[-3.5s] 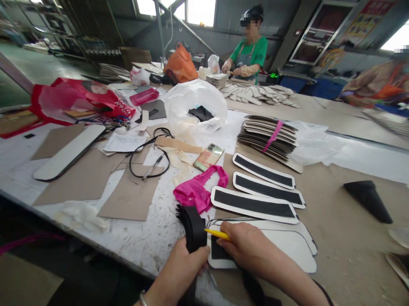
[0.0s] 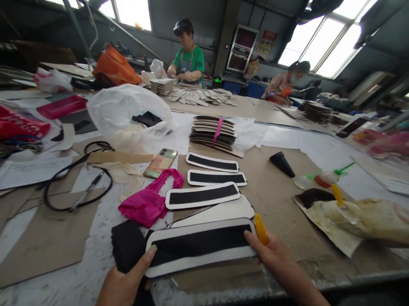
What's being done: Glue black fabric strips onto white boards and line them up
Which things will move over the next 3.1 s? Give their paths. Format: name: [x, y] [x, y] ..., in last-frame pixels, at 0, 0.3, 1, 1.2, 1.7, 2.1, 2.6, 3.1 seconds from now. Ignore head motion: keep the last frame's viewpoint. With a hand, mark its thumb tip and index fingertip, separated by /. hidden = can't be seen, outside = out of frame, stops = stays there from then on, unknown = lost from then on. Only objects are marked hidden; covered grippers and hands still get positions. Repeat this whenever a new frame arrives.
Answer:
yellow-handled glue brush: [261, 233] [262, 226] [250, 224] [259, 225] [249, 227] [243, 228] [262, 229] [262, 231]
white rounded board: [201, 247] [202, 243] [202, 237] [202, 238] [198, 239] [198, 239] [203, 241] [203, 243]
black fabric strip: [201, 246] [202, 242] [203, 236] [202, 237] [198, 240] [197, 241] [203, 241] [204, 242]
left hand: [158, 245]/[144, 280] [159, 240]/[152, 261] [158, 241]/[158, 253] [158, 242]/[159, 253] [159, 243]/[157, 254] [160, 242]/[155, 255] [160, 242]/[156, 252] [152, 241]/[152, 251]
right hand: [244, 231]/[246, 241] [251, 222]/[251, 230] [244, 223]/[244, 224] [245, 224]/[247, 222] [244, 223]/[242, 219] [248, 225]/[242, 218] [240, 226]/[250, 238] [242, 229]/[244, 239]

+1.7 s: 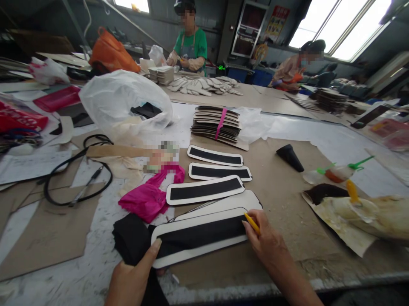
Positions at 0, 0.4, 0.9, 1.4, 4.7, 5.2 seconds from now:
yellow-handled glue brush: [254, 225] [248, 225] [269, 228] [269, 230] [391, 199] [346, 205]
bundle of black fabric strips: [133, 243] [133, 242] [133, 245] [126, 246] hidden [151, 227]
white rounded board: [201, 235] [201, 235] [205, 239] [206, 240] [266, 171] [266, 171]
black fabric strip: [201, 235] [199, 236] [205, 238] [208, 239] [266, 171] [266, 171]
left hand: [160, 240]/[158, 250] [161, 239]/[157, 251] [160, 240]/[157, 249] [152, 239]/[153, 249] unknown
right hand: [249, 221]/[247, 216] [253, 223]/[247, 215] [245, 225]/[255, 236] [247, 228]/[248, 237] [368, 197]/[380, 202] unknown

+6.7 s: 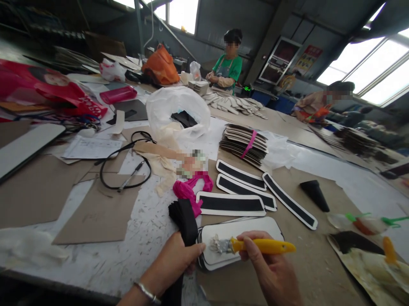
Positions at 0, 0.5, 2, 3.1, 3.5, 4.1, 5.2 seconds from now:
yellow-handled glue brush: [252, 246] [298, 236] [231, 252] [222, 226] [219, 224] [277, 238] [296, 235]
bundle of black fabric strips: [185, 225] [186, 225] [177, 259] [179, 231] [181, 229] [187, 225] [189, 224]
black fabric strip: hidden hidden [202, 237] [235, 247] [235, 245] [236, 241] [237, 238]
left hand: [205, 245]/[199, 254] [206, 243]/[196, 258] [212, 274]/[207, 271] [202, 242]/[196, 242] [204, 243]/[199, 249] [205, 239]/[199, 254] [209, 240]/[199, 255]
right hand: [249, 239]/[244, 240] [296, 231]/[292, 232] [211, 251]/[214, 250] [220, 234]/[220, 237] [218, 232]/[216, 233] [270, 242]/[268, 244] [293, 233]/[287, 235]

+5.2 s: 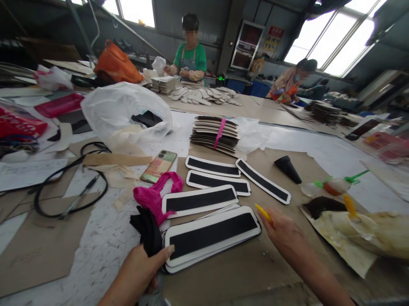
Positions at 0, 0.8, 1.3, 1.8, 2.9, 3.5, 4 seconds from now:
yellow-handled glue brush: [266, 215] [263, 224] [270, 236] [268, 245] [318, 260] hidden hidden
bundle of black fabric strips: [148, 235] [133, 246] [120, 253] [114, 268] [130, 254] [131, 246] [106, 257]
white rounded board: [212, 235] [212, 235] [203, 241] [198, 258] [258, 216] [217, 249] [196, 256]
black fabric strip: [212, 235] [212, 235] [208, 236] [202, 251] [256, 215] [218, 246] [198, 252]
left hand: [172, 246]/[162, 266] [157, 248]/[149, 253] [148, 249]/[137, 271] [140, 263]/[123, 299] [164, 253]/[143, 288] [161, 245]/[157, 233] [136, 254]/[134, 230]
right hand: [263, 214]/[258, 217] [252, 221]/[250, 215] [245, 224]/[255, 230] [249, 234]/[258, 249] [303, 230]/[308, 239] unknown

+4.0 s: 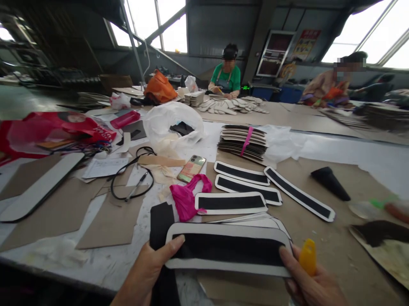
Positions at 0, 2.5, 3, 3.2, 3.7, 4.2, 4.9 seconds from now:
yellow-handled glue brush: hidden [310, 257] [370, 261] [392, 263] [255, 242] [236, 241] [289, 241]
bundle of black fabric strips: [162, 231] hidden hidden [170, 231] [178, 237] stops
white rounded board: [229, 249] [233, 254] [283, 214] [298, 202] stops
black fabric strip: [229, 249] [233, 254] [283, 214] [298, 202] stops

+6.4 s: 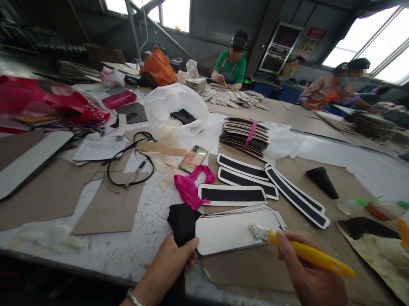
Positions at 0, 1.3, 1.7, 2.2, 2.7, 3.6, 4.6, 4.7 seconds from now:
yellow-handled glue brush: [297, 249] hidden [221, 223] [216, 225] [278, 222] [271, 222] [268, 222] [267, 222]
bundle of black fabric strips: [182, 227] [177, 226] [181, 224] [183, 220] [184, 221] [184, 220] [184, 216] [183, 216]
black fabric strip: hidden hidden [235, 241] [235, 244] [239, 232] [238, 229] stops
left hand: [200, 236]/[195, 251] [199, 236]/[195, 245] [197, 234]/[194, 245] [200, 231]/[196, 241] [202, 232]/[197, 245] [206, 227]/[200, 243] [205, 227]/[203, 231] [204, 228]/[203, 233]

